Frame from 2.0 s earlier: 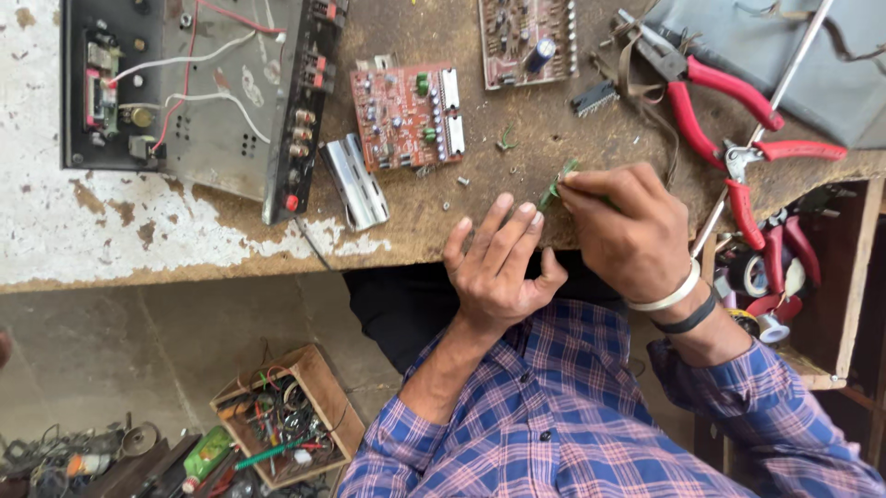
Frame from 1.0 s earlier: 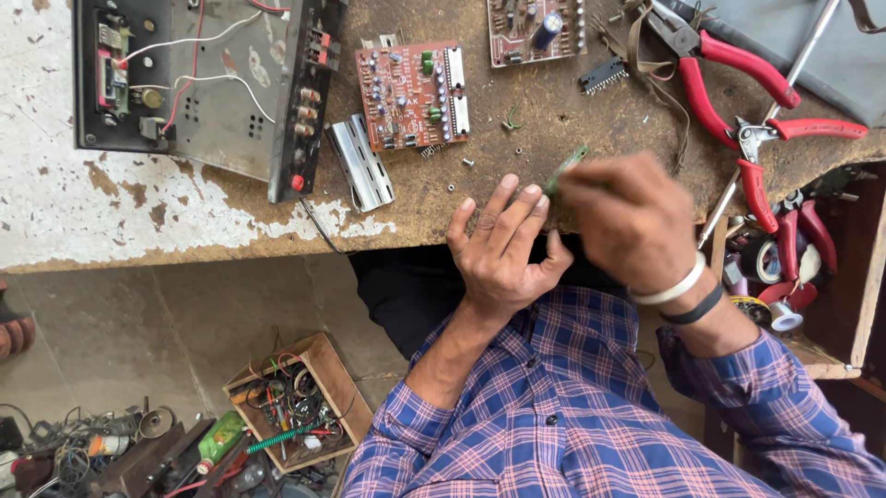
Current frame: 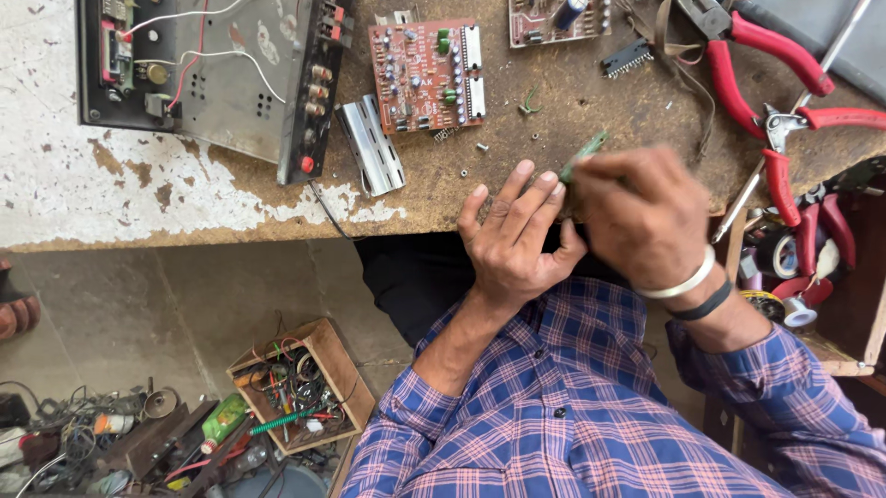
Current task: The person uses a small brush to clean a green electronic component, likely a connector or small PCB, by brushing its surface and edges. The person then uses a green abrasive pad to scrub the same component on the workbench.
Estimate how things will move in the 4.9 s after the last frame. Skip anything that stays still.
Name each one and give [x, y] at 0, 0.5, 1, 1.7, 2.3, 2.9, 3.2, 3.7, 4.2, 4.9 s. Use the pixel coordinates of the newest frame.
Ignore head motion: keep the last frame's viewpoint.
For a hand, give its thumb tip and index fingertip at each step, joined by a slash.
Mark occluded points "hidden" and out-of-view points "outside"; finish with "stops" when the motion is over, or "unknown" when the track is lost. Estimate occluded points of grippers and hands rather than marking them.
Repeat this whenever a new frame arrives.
narrow green circuit board: [580, 158] [578, 157] [581, 159] [576, 172] [581, 176] [557, 180] [560, 187] [569, 180] [558, 182] [561, 183]
folded green-backed sandpaper: [588, 174] [585, 184] [597, 172] [688, 168] [708, 167] [663, 175] [614, 193] [607, 170] [593, 170] [595, 168]
left hand: [566, 219]/[556, 192] [564, 220]/[555, 193] [564, 218]/[556, 192] [555, 208]/[542, 194] [551, 204]/[545, 202] [556, 200]/[549, 166] [558, 200]/[554, 161] [562, 201]/[576, 140] [558, 206]/[567, 139] [559, 208]/[572, 140]
right hand: [581, 189]/[576, 178] [580, 185]/[575, 179] [589, 177]/[581, 169] [722, 162]/[700, 154] [740, 170]/[715, 155] [637, 185]/[645, 163] [606, 199]/[600, 175] [589, 180]/[586, 161] [602, 193]/[575, 178] [600, 178]/[578, 169]

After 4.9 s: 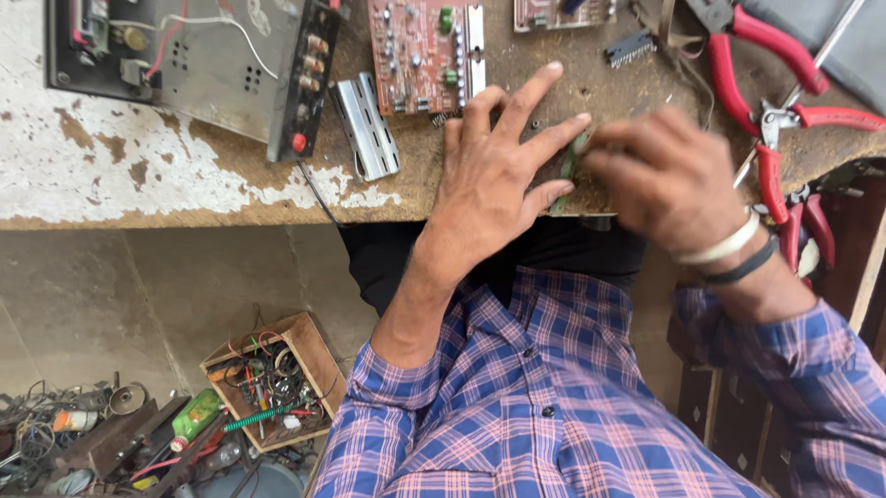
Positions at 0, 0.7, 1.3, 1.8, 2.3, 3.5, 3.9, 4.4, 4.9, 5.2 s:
folded green-backed sandpaper: [606, 154] [630, 162] [605, 155] [604, 154] [599, 142] [607, 132] [607, 154] stops
right hand: [611, 164]/[590, 154] [615, 160]/[606, 136] [600, 175]/[583, 158] [599, 177]/[582, 155] [594, 159]/[582, 149] stops

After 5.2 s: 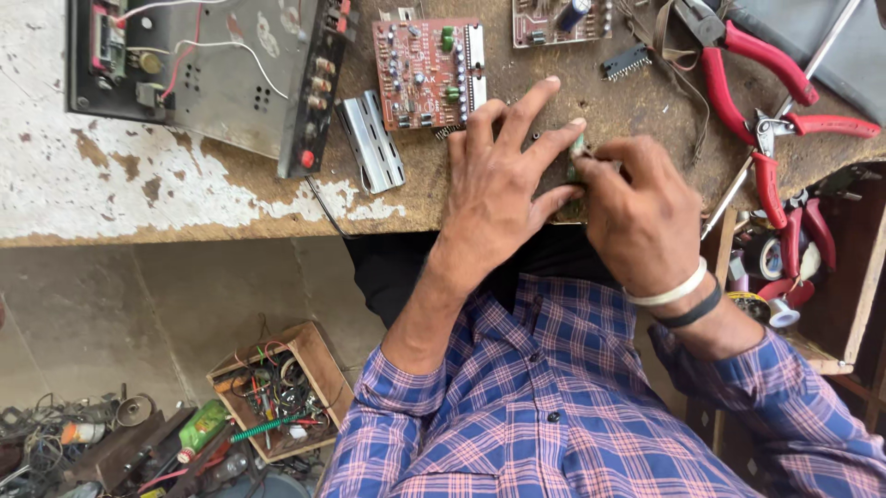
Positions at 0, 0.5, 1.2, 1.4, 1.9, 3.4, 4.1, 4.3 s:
folded green-backed sandpaper: [602, 162] [602, 158] [598, 157] [598, 146] [598, 145] [597, 162] [598, 151] [595, 139]

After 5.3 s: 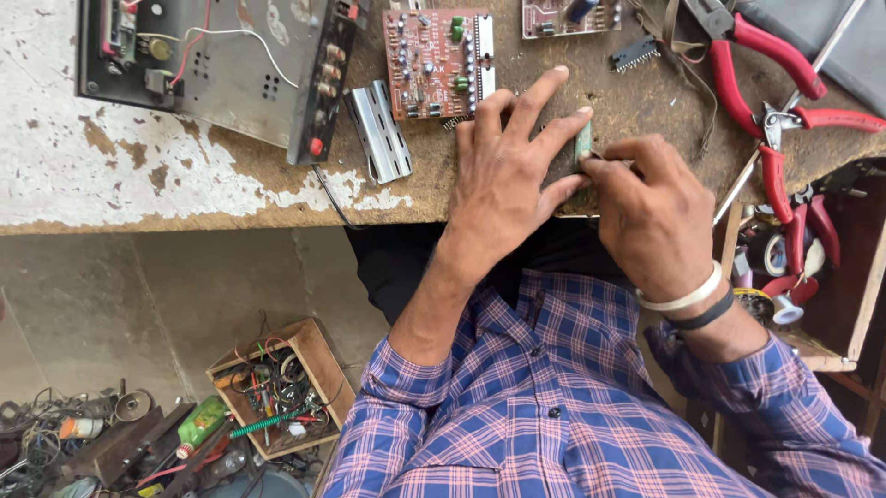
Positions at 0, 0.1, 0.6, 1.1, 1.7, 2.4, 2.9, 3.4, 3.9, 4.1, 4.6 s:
folded green-backed sandpaper: [611, 160] [610, 145] [606, 173] [602, 147] [604, 163] [603, 149] [608, 149] [602, 137] [600, 144] [604, 165] [612, 138]
left hand: [580, 191]/[582, 113] [581, 198]/[582, 115] [582, 223]/[581, 118] [580, 224]/[582, 120] [582, 222]/[583, 115] [583, 224]/[583, 117] [584, 221]/[583, 114] [581, 219]/[579, 116] [580, 222]/[578, 118] [582, 219]/[583, 114] [582, 227]/[588, 122]
right hand: [599, 168]/[588, 157] [602, 168]/[590, 160] [592, 185]/[582, 171] [597, 172]/[586, 158] [597, 172]/[588, 166] [597, 153]/[587, 153] [601, 154]/[593, 155] [596, 160]/[591, 158] [593, 165]/[583, 156] [591, 177]/[584, 160] [609, 168]/[595, 150]

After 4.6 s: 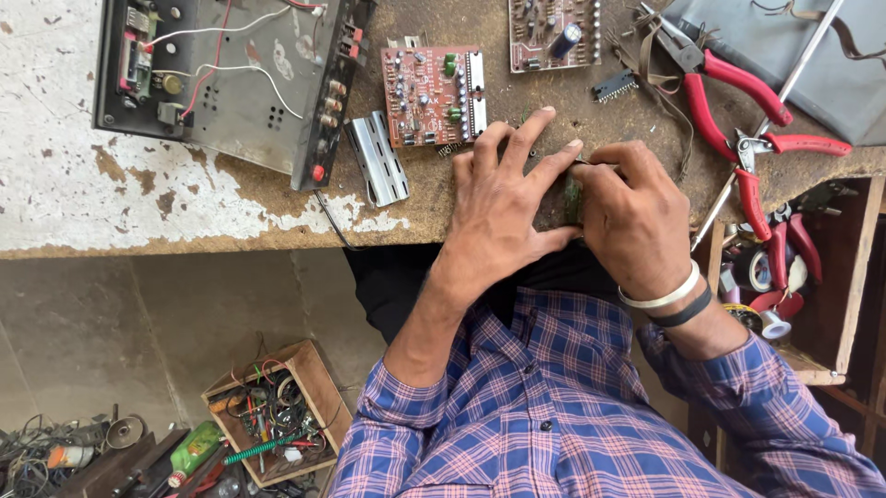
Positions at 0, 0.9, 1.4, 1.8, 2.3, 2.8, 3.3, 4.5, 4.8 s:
folded green-backed sandpaper: [597, 166] [604, 187] [600, 189] [599, 183] [602, 182] [611, 201] [611, 206] [606, 236] [595, 212]
right hand: [595, 193]/[581, 176] [603, 199]/[585, 183] [603, 202]/[583, 185] [595, 205]/[578, 191] [597, 201]/[582, 192] [599, 220]/[589, 204] [605, 226]/[593, 210] [609, 252]/[583, 229] [598, 241]/[576, 219]

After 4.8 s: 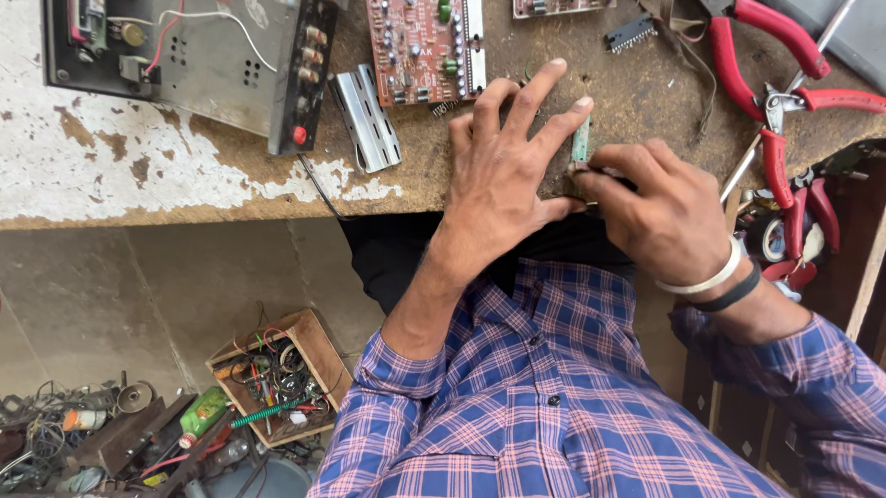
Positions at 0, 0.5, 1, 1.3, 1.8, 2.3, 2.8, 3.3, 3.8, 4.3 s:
folded green-backed sandpaper: [605, 174] [596, 196] [597, 188] [598, 185] [601, 159] [597, 183] [606, 165] [608, 165] [606, 176] [608, 163]
right hand: [607, 206]/[584, 182] [600, 198]/[579, 187] [601, 195]/[581, 185] [599, 201]/[580, 189] [600, 191]/[581, 177] [595, 188]/[583, 179] [597, 187]/[583, 174] [602, 184]/[586, 169] [597, 188]/[587, 176] [592, 199]/[588, 164]

